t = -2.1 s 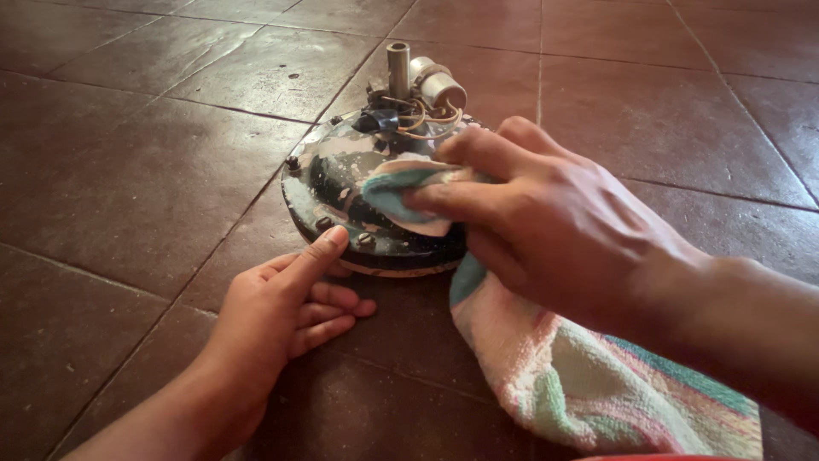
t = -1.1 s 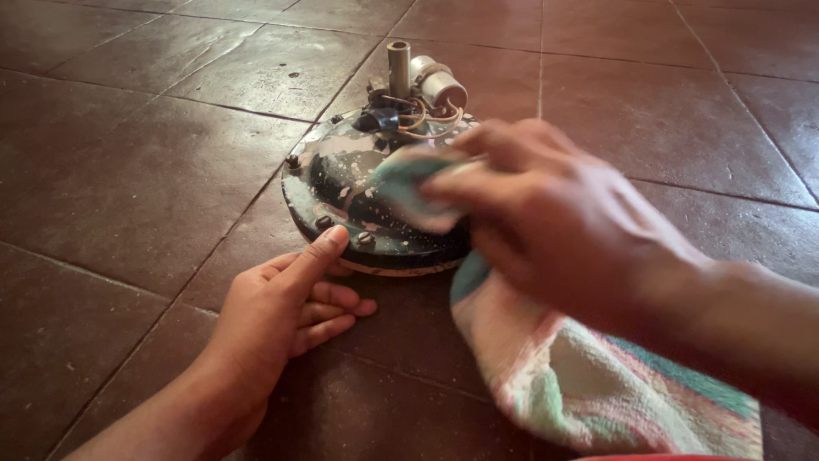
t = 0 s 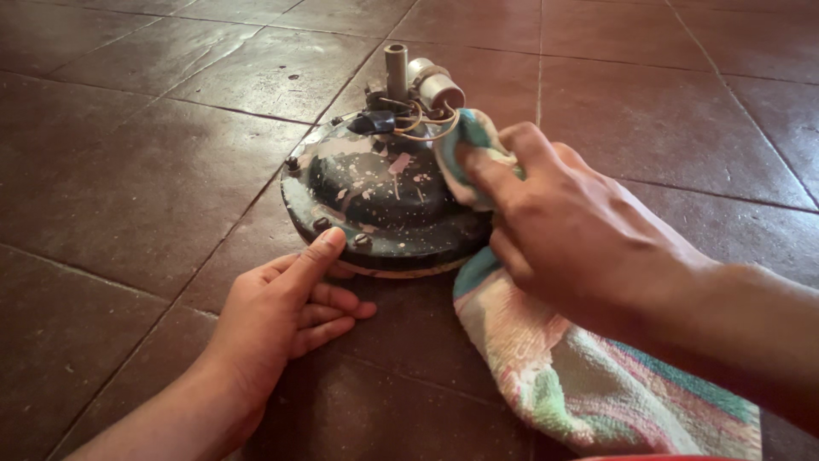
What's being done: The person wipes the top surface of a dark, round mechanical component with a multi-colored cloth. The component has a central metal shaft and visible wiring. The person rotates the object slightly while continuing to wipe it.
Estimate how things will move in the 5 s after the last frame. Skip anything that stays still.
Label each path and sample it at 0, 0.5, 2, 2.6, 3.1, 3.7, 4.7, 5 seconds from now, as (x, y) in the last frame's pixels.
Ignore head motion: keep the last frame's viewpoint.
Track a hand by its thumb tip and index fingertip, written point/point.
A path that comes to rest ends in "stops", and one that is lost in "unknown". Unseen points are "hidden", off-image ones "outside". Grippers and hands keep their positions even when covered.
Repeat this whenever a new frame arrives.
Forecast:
right hand: (496, 220)/(477, 156) (503, 209)/(453, 156) (496, 215)/(465, 180) (514, 210)/(488, 179) (500, 207)/(465, 174) (492, 216)/(447, 185) (516, 214)/(478, 188) (475, 215)/(433, 207)

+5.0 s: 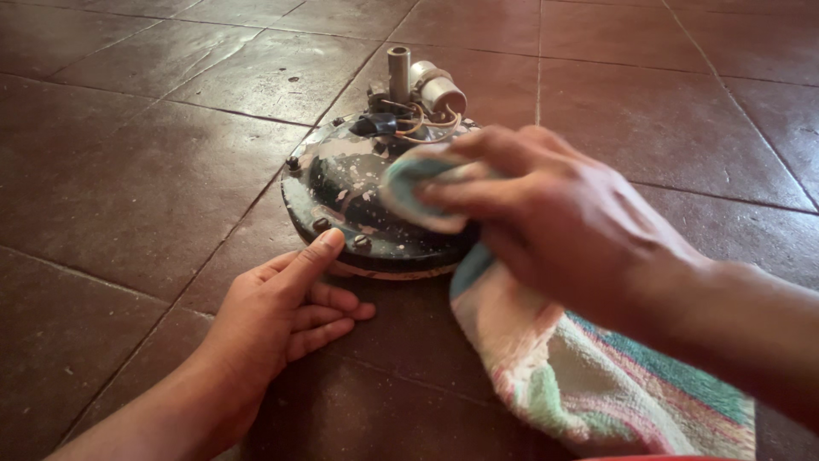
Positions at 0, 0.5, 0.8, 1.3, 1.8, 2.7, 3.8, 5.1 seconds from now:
right hand: (477, 215)/(434, 206) (461, 216)/(415, 204) (506, 211)/(466, 179) (520, 213)/(492, 182) (507, 212)/(472, 181) (478, 209)/(435, 189) (494, 206)/(454, 175) (460, 223)/(412, 201)

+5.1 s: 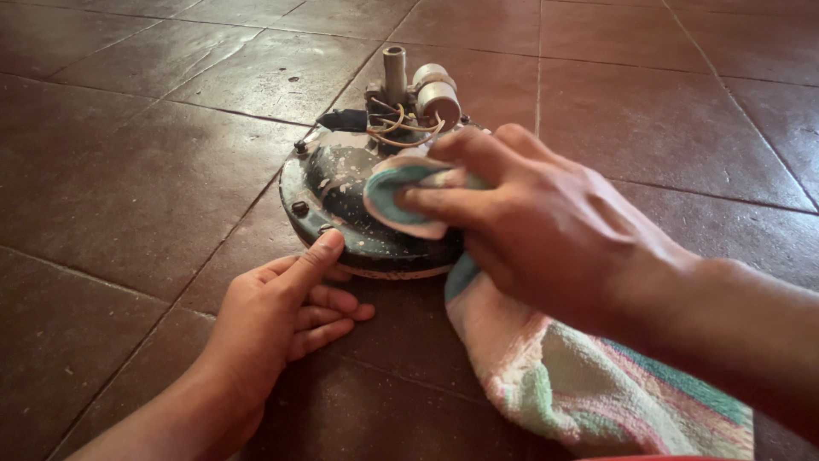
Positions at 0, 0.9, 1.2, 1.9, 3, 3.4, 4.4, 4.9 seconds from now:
dark round fan motor: (371, 186) (391, 185) (379, 186) (388, 185) (388, 185) (388, 185) (379, 186) (365, 182)
left hand: (335, 228)/(346, 270) (331, 226)/(345, 272) (330, 228)/(345, 271) (315, 254)/(319, 272) (120, 387)/(62, 369) unknown
right hand: (460, 223)/(412, 200) (509, 218)/(488, 180) (486, 214)/(428, 185) (505, 219)/(434, 170) (510, 222)/(454, 174) (510, 223)/(452, 170) (479, 207)/(425, 189) (473, 225)/(395, 213)

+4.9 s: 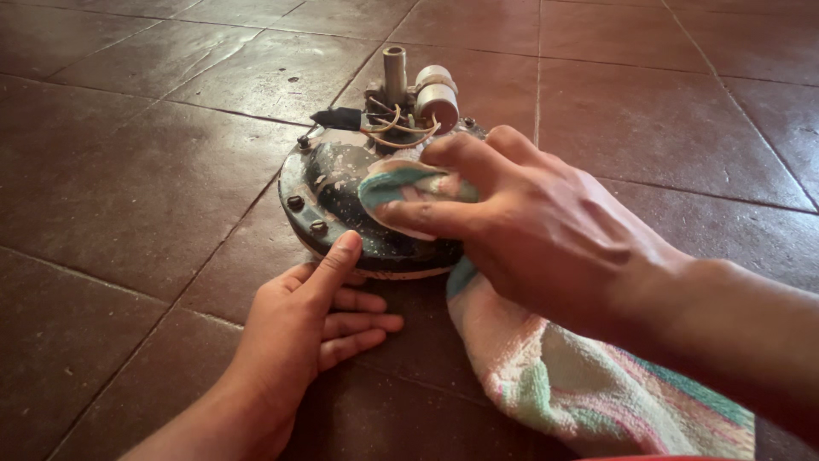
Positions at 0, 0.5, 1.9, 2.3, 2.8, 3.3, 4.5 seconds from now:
dark round fan motor: (365, 182) (365, 182) (382, 186) (365, 182) (374, 186) (385, 186) (366, 183)
left hand: (349, 237)/(367, 275) (346, 237)/(368, 275) (355, 228)/(280, 203) (351, 231)/(277, 197) (347, 242)/(271, 196) (348, 243)/(272, 198) (349, 244)/(286, 200)
right hand: (472, 225)/(394, 213) (471, 224)/(396, 211) (482, 205)/(444, 187) (466, 219)/(411, 208) (478, 215)/(425, 187) (498, 214)/(451, 178) (469, 229)/(415, 213)

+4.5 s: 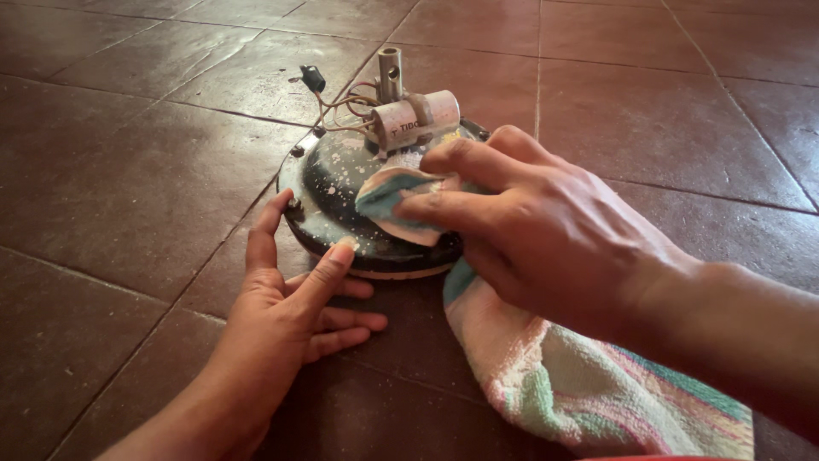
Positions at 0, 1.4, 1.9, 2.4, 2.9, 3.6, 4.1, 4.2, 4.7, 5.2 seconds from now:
dark round fan motor: (365, 182) (387, 185) (386, 185) (386, 185) (387, 184) (387, 184) (384, 184) stops
multi-colored striped towel: (550, 353) (564, 341) (564, 339) (564, 340) (563, 340) (561, 344) (567, 340) (559, 345) stops
left hand: (347, 243)/(284, 200) (345, 244)/(281, 199) (346, 244)/(280, 201) (343, 254)/(281, 203) (334, 276)/(281, 204) (331, 279)/(279, 206) unknown
right hand: (468, 227)/(413, 211) (501, 207)/(474, 170) (493, 207)/(464, 182) (502, 209)/(460, 175) (496, 213)/(463, 179) (507, 212)/(446, 160) (508, 208)/(464, 167) (499, 211)/(449, 188) (484, 218)/(424, 209) (483, 215)/(436, 195)

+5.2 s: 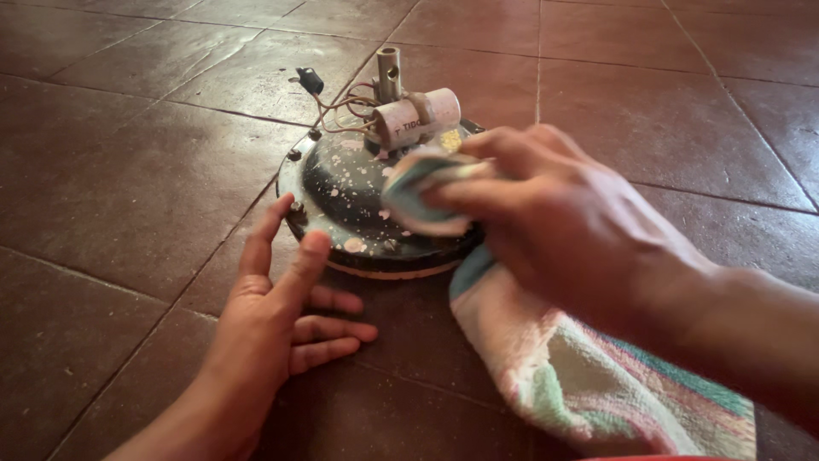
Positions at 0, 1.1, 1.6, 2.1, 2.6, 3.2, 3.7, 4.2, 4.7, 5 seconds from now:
multi-colored striped towel: (557, 350) (556, 349) (563, 345) (558, 350) (562, 348) (540, 372) (550, 364) (569, 342) (562, 346) (560, 347)
left hand: (324, 236)/(284, 207) (334, 253)/(339, 282) (332, 251)/(343, 282) (329, 250)/(342, 280) (329, 248)/(341, 282) (336, 252)/(345, 285) (332, 251)/(343, 283) (331, 249)/(344, 285) (343, 277)/(297, 211) (341, 288)/(294, 214)
right hand: (483, 217)/(435, 196) (477, 220)/(436, 204) (488, 220)/(456, 213) (476, 218)/(443, 225) (499, 226)/(457, 212) (445, 264)/(402, 248) (456, 245)/(434, 230) (516, 204)/(491, 157) (483, 209)/(453, 183) (483, 196)/(440, 178)

